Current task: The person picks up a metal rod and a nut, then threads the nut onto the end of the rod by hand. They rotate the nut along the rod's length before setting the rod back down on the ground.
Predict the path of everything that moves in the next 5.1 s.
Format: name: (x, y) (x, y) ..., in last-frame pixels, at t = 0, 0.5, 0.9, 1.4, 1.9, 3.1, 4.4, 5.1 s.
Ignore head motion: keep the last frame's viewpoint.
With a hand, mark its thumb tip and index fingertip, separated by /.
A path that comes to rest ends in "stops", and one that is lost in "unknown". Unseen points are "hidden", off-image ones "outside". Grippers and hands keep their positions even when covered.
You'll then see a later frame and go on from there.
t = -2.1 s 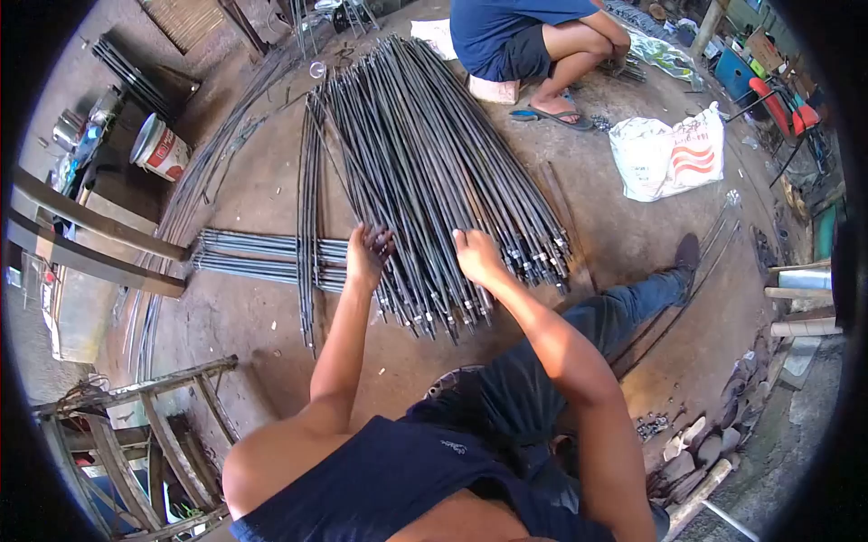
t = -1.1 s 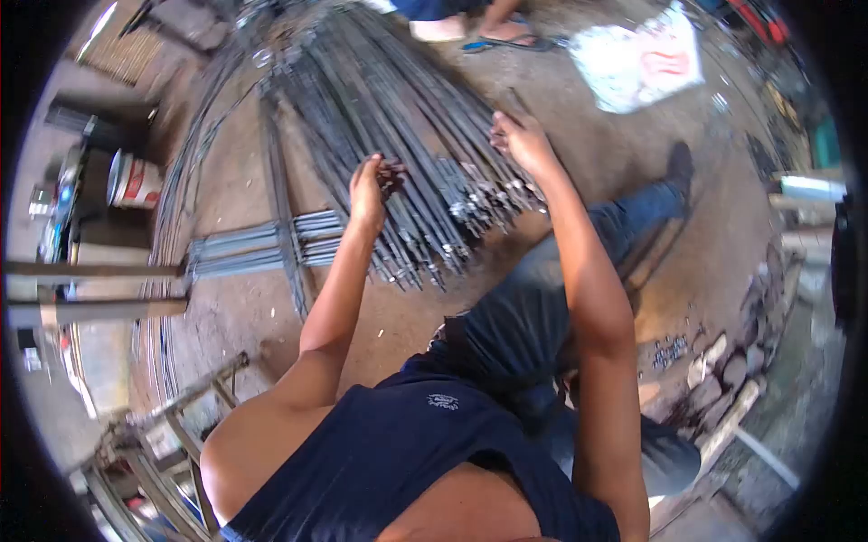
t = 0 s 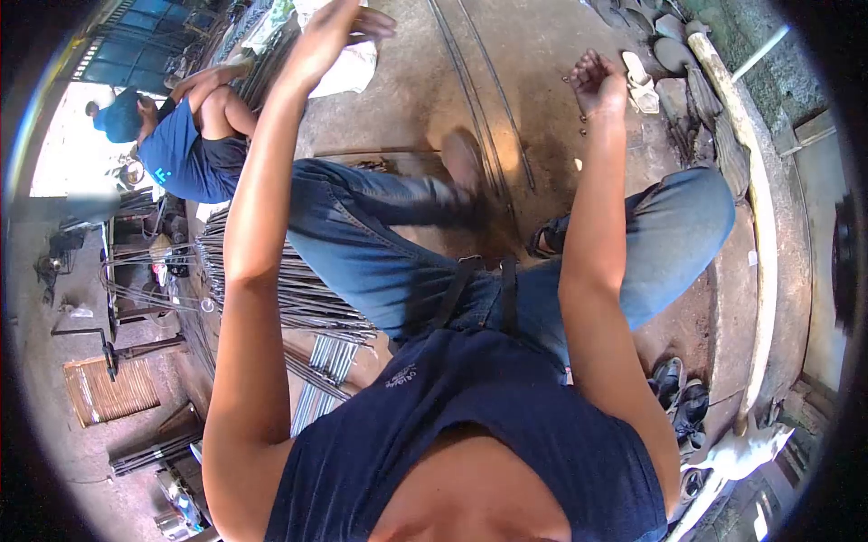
long threaded metal rod: (494, 75) (495, 80) (488, 64) (526, 50) (491, 42) outside (590, 0) (588, 0)
small silver hex nut: hidden hidden hidden hidden hidden outside (698, 23) (693, 24)
left hand: outside (489, 76)/(473, 60) (483, 90)/(472, 75) (514, 80)/(529, 48) (525, 41)/(528, 22) outside outside outside
right hand: (600, 57)/(587, 52) (530, 186)/(549, 181) (525, 182)/(533, 181) (564, 94)/(551, 104) (592, 80)/(578, 88) (614, 5)/outside (695, 32)/(701, 18) (687, 33)/(697, 17)

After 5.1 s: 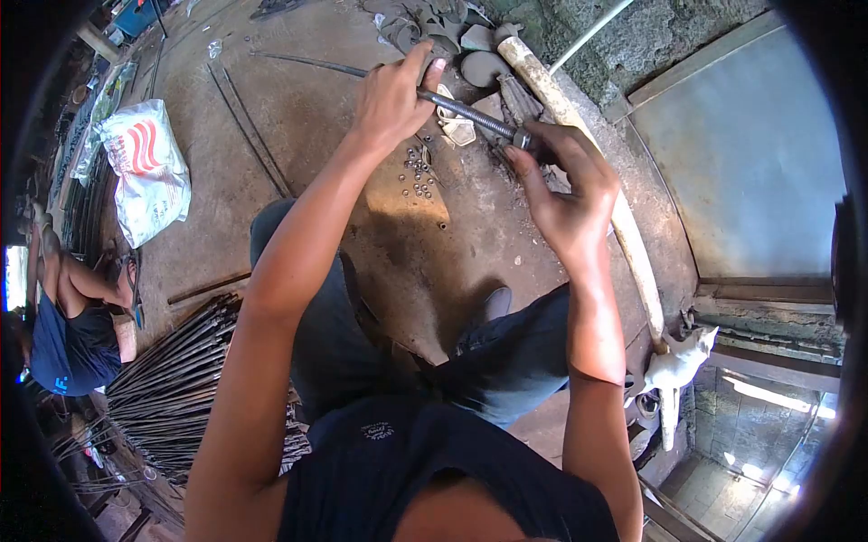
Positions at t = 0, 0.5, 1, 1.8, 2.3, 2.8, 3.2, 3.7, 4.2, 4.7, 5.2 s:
small silver hex nut: (522, 140) (522, 138) (525, 142) (522, 138) (529, 143) (581, 131) (576, 131) (532, 140) (527, 132) (522, 135) (528, 139)
right hand: (513, 153)/(529, 128) (512, 150)/(531, 126) (514, 150)/(531, 126) (513, 149)/(536, 151) (508, 148)/(535, 131) (577, 140)/(576, 114) (589, 137)/(580, 113) (523, 154)/(535, 127) (518, 146)/(537, 125) (514, 141)/(537, 135) (517, 150)/(533, 129)

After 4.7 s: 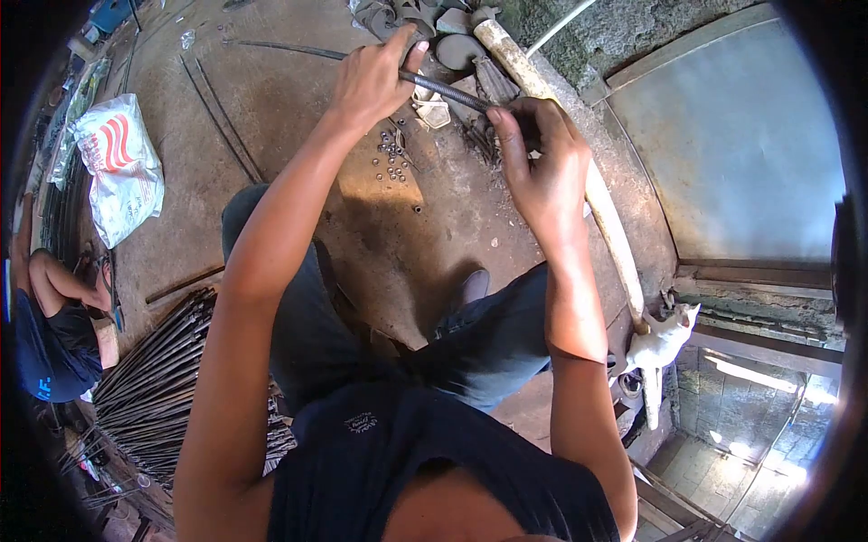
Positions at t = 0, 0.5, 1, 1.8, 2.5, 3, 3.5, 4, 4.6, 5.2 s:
small silver hex nut: (499, 111) (505, 115) (505, 111) (501, 112) (507, 117) (505, 111) (503, 116) (529, 110) (503, 109) (502, 109)
right hand: (491, 118)/(515, 112) (493, 127)/(511, 105) (492, 125)/(511, 104) (487, 121)/(508, 112) (492, 132)/(509, 103) (490, 123)/(510, 105) (488, 126)/(508, 115) (530, 114)/(527, 85) (496, 122)/(510, 99) (496, 114)/(512, 109)

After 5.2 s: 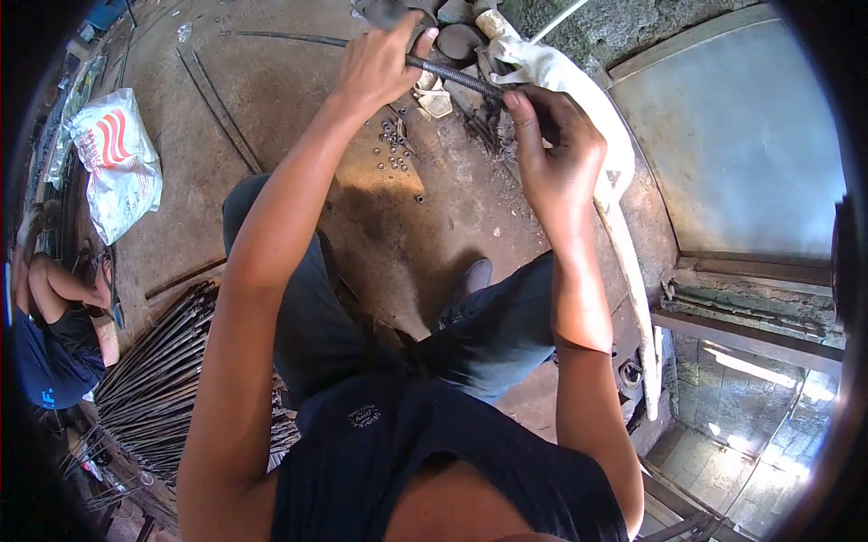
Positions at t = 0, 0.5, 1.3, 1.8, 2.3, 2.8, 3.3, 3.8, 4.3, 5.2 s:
long threaded metal rod: (370, 50) (367, 48) (369, 46) (372, 49) (359, 55) stops
small silver hex nut: (514, 98) (516, 96) (517, 99) (516, 93) (544, 100) (503, 111) (491, 106) (493, 106) (494, 106) (508, 105)
left hand: (432, 35)/(418, 17) (429, 31)/(414, 14) (431, 29)/(415, 12) (434, 39)/(421, 16) (411, 64)/(414, 2) (372, 62)/outside (380, 69)/outside (385, 71)/outside (385, 71)/outside (385, 71)/outside
right hand: (508, 102)/(524, 98) (507, 107)/(523, 91) (510, 110)/(524, 90) (511, 104)/(519, 90) (532, 117)/(547, 81) (500, 129)/(512, 97) (488, 123)/(502, 94) (483, 124)/(506, 100) (481, 121)/(508, 102) (492, 122)/(512, 86)

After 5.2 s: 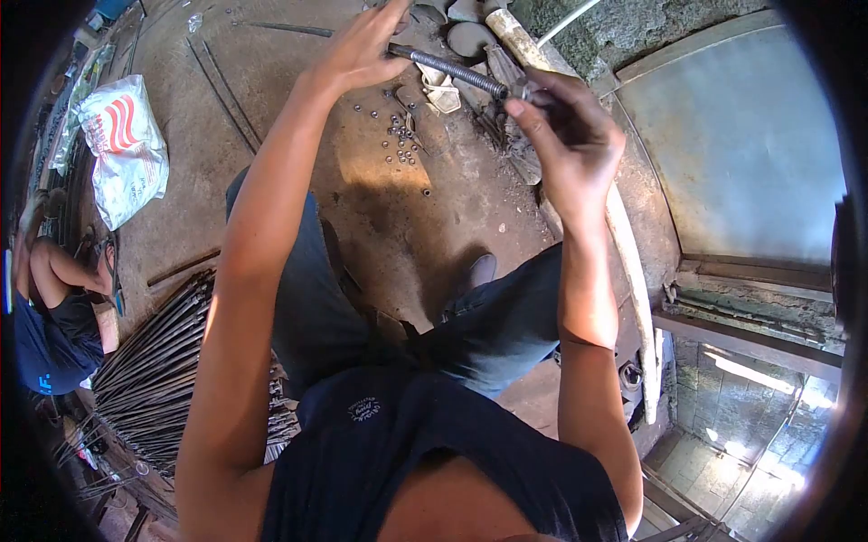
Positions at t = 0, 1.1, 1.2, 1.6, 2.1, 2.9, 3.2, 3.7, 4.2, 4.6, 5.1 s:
small silver hex nut: (522, 93) (510, 103) (506, 107) (510, 110) (506, 110) (503, 106) (501, 109) (498, 106) stops
left hand: (400, 60)/outside (408, 62)/outside (406, 65)/outside (403, 65)/outside (403, 66)/outside (405, 69)/(439, 0) (404, 69)/outside (403, 69)/outside (403, 74)/(440, 2) stops
right hand: (506, 109)/(526, 76) (493, 109)/(518, 105) (489, 113)/(517, 110) (485, 118)/(508, 103) (489, 121)/(513, 102) (494, 123)/(514, 102) (486, 121)/(511, 96) (487, 118)/(506, 99) (486, 126)/(506, 96) (480, 118)/(507, 95) (483, 117)/(506, 98)

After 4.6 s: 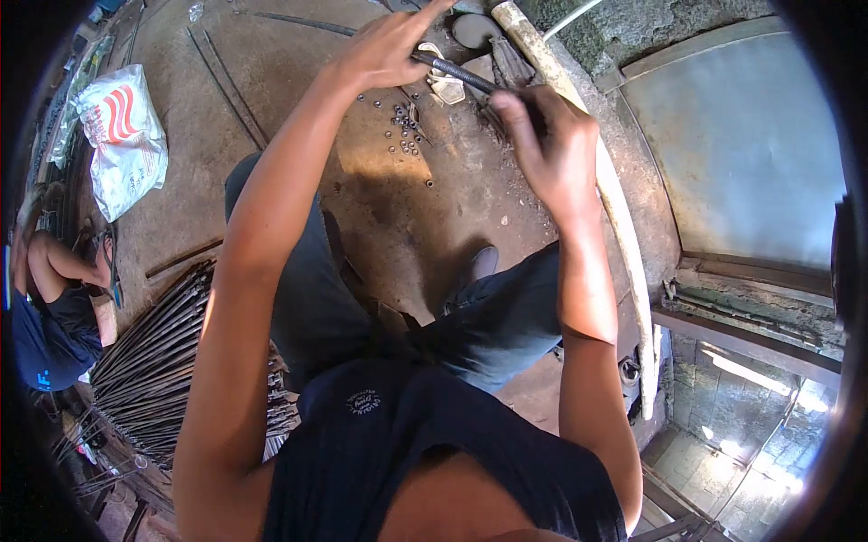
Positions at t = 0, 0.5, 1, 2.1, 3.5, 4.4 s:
long threaded metal rod: (381, 43) (381, 44) (383, 45) (385, 56) (383, 66) (385, 64)
small silver hex nut: (506, 95) (506, 96) (494, 97) (499, 117) (491, 137) (489, 129)
left hand: (413, 63)/outside (417, 67)/outside (419, 64)/(454, 13) (422, 74)/(442, 52) (419, 89)/(432, 69) (416, 90)/(432, 69)
right hand: (493, 109)/(521, 87) (496, 109)/(520, 90) (488, 105)/(511, 105) (481, 134)/(515, 124) (484, 116)/(486, 167) (480, 141)/(501, 118)

